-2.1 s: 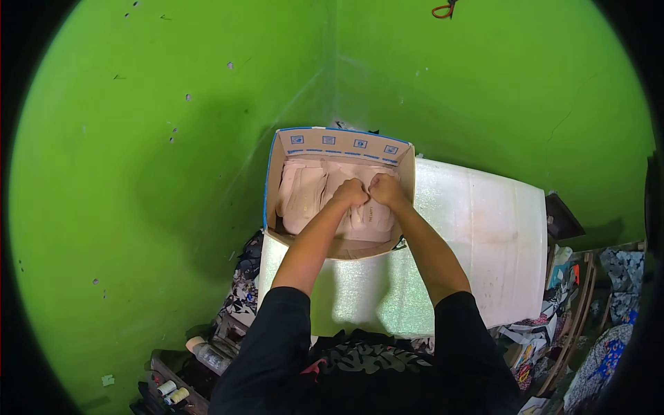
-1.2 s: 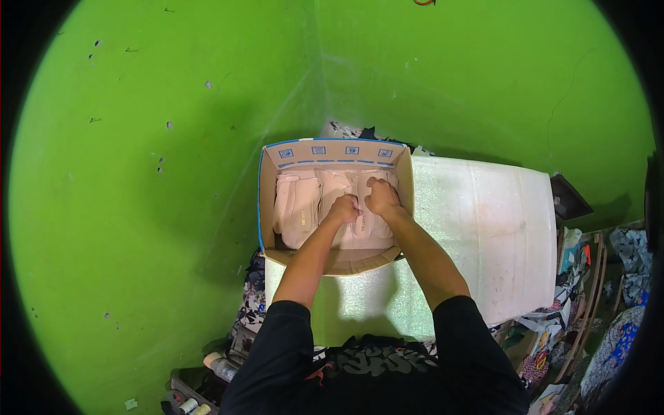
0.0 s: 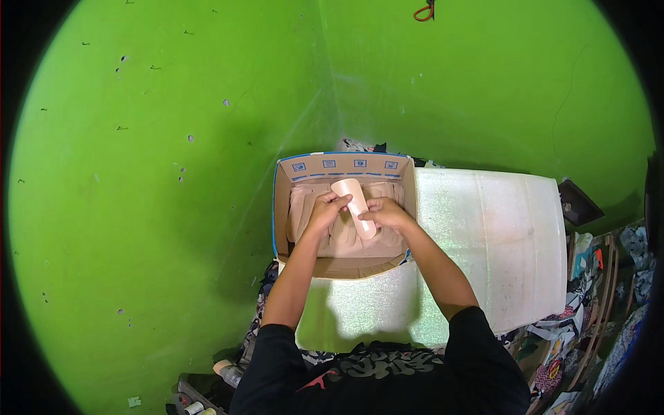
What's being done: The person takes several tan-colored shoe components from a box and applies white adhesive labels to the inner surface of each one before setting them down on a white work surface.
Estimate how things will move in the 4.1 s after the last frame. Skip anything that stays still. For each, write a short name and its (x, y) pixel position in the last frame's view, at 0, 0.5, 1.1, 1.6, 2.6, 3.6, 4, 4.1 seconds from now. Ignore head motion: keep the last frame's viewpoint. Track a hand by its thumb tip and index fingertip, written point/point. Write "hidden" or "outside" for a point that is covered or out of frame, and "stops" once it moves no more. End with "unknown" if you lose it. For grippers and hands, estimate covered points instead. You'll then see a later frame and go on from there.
tan insole: (356, 207) (348, 242) (403, 294) (482, 324) (541, 284) (555, 208) (552, 193) (551, 192)
left hand: (352, 201)/(352, 202) (338, 214)/(344, 215) (386, 260)/(388, 258) (471, 294)/(468, 289) (529, 281)/(532, 272) (546, 209)/(545, 201) (544, 193)/(542, 187) (543, 192)/(542, 186)
right hand: (359, 216)/(358, 211) (356, 262)/(357, 263) (407, 307)/(407, 307) (473, 326)/(472, 320) (533, 287)/(536, 281) (551, 208)/(552, 204) (547, 193)/(549, 188) (547, 192)/(549, 187)

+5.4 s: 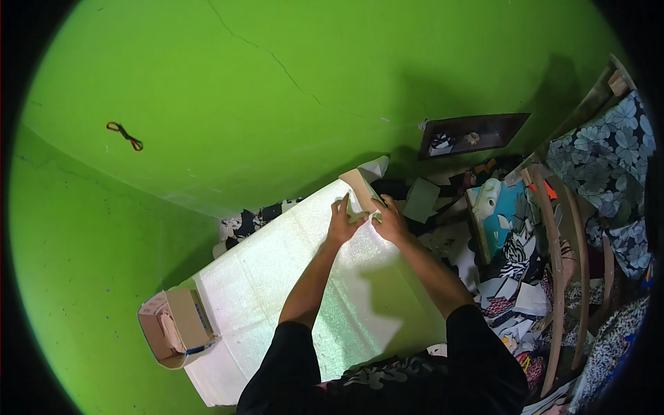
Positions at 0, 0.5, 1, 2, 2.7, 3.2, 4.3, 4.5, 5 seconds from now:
tan insole: hidden hidden hidden hidden (195, 321) (206, 313) (205, 314) (204, 315) (185, 321)
left hand: (366, 222)/(346, 195) (289, 314)/(286, 305) (236, 363)/(234, 357) (166, 367)/(167, 363) (173, 321)/(175, 318) (201, 307)/(204, 303) (189, 307)/(187, 303) (188, 309)/(187, 306) (173, 312)/(172, 309)
right hand: (375, 219)/(374, 200) (372, 272)/(367, 267) (353, 336)/(346, 335) (183, 342)/(181, 342) (190, 315)/(191, 311) (203, 310)/(207, 302) (207, 309)/(208, 305) (205, 310)/(207, 306) (183, 314)/(183, 309)

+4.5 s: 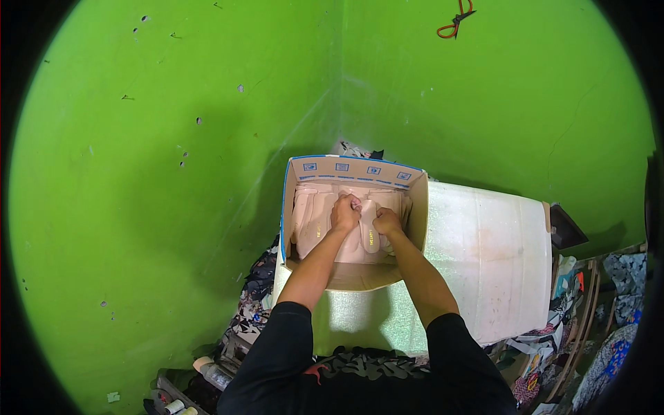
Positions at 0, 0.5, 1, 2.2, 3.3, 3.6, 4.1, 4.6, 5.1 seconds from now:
tan insole: (369, 226) (365, 221) (365, 220) (510, 323) (521, 279) (528, 265) (541, 253) (541, 227) (536, 216)
left hand: (357, 207)/(356, 202) (359, 198)/(357, 194) (355, 197)/(354, 192) (505, 311)/(502, 300) (519, 274)/(521, 264) (525, 261)/(525, 250) (538, 248)/(538, 238) (535, 224)/(535, 216) (530, 213)/(528, 206)
right hand: (376, 221)/(375, 217) (369, 210)/(371, 204) (362, 236)/(359, 236) (503, 332)/(495, 335) (516, 287)/(516, 284) (522, 275)/(522, 272) (536, 258)/(538, 255) (538, 232)/(539, 228) (535, 219)/(536, 216)

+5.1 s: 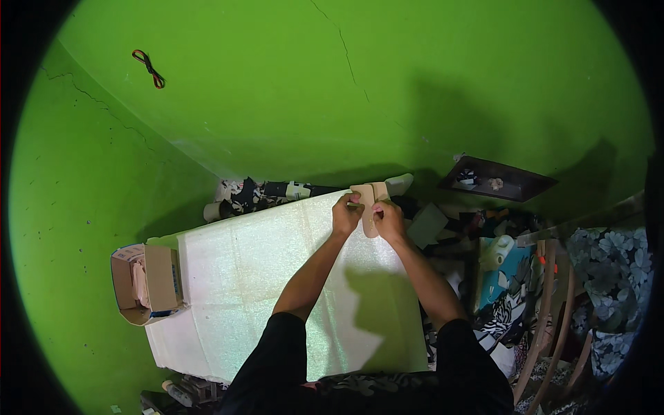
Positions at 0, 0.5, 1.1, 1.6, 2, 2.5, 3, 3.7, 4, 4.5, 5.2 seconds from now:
tan insole: hidden hidden hidden hidden hidden hidden hidden hidden hidden (146, 295) (180, 278)
left hand: (362, 206)/(358, 197) (361, 206)/(356, 198) (360, 210)/(356, 198) (362, 215)/(357, 193) (363, 229)/(354, 202) (284, 303)/(275, 288) (203, 355)/(199, 348) (175, 361)/(171, 354) (153, 346)/(150, 340) (132, 313)/(131, 307) (151, 286)/(154, 281)
right hand: (376, 213)/(375, 207) (375, 213)/(374, 207) (375, 216)/(373, 208) (370, 216)/(369, 197) (370, 220)/(371, 199) (352, 275)/(351, 265) (273, 339)/(273, 332) (208, 341)/(204, 334) (182, 328)/(180, 322) (144, 288)/(145, 284) (178, 275)/(181, 268)

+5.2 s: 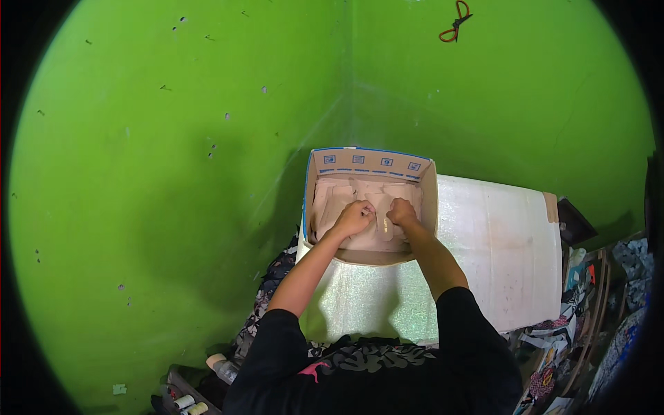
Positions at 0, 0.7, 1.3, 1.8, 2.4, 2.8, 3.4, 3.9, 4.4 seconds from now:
tan insole: (385, 219) (369, 210) (371, 201) (371, 204) (369, 196) (386, 215) (482, 280) (523, 314) (532, 297)
left hand: (371, 216)/(372, 211) (362, 188)/(363, 188) (363, 187)/(366, 189) (364, 195)/(360, 184) (367, 191)/(366, 189) (385, 193)/(388, 193) (480, 258)/(478, 255) (529, 296)/(528, 294) (539, 278)/(537, 273)
right hand: (390, 215)/(393, 209) (374, 209)/(378, 207) (375, 204)/(377, 203) (374, 201)/(376, 194) (374, 199)/(376, 197) (388, 224)/(387, 223) (484, 289)/(481, 288) (521, 326)/(520, 324) (530, 310)/(529, 309)

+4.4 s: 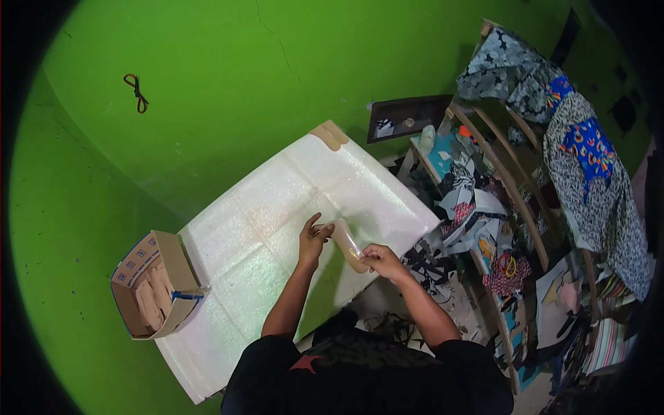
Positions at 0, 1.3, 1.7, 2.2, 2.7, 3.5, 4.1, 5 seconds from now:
tan insole: (349, 246) (360, 163) (356, 151) stops
left hand: (330, 226)/(329, 222) (348, 169)/(341, 167) (348, 163)/(346, 162) (349, 160)/(347, 157) (351, 160)/(347, 156) (352, 162)/(348, 155) (328, 205)/(325, 199) (248, 374)/(242, 369)
right hand: (361, 260)/(361, 258) (365, 179)/(364, 179) (360, 166)/(360, 164) (357, 162)/(359, 160) (358, 160)/(358, 159) (358, 159)/(359, 158) (369, 167)/(369, 168) (275, 307)/(273, 308)

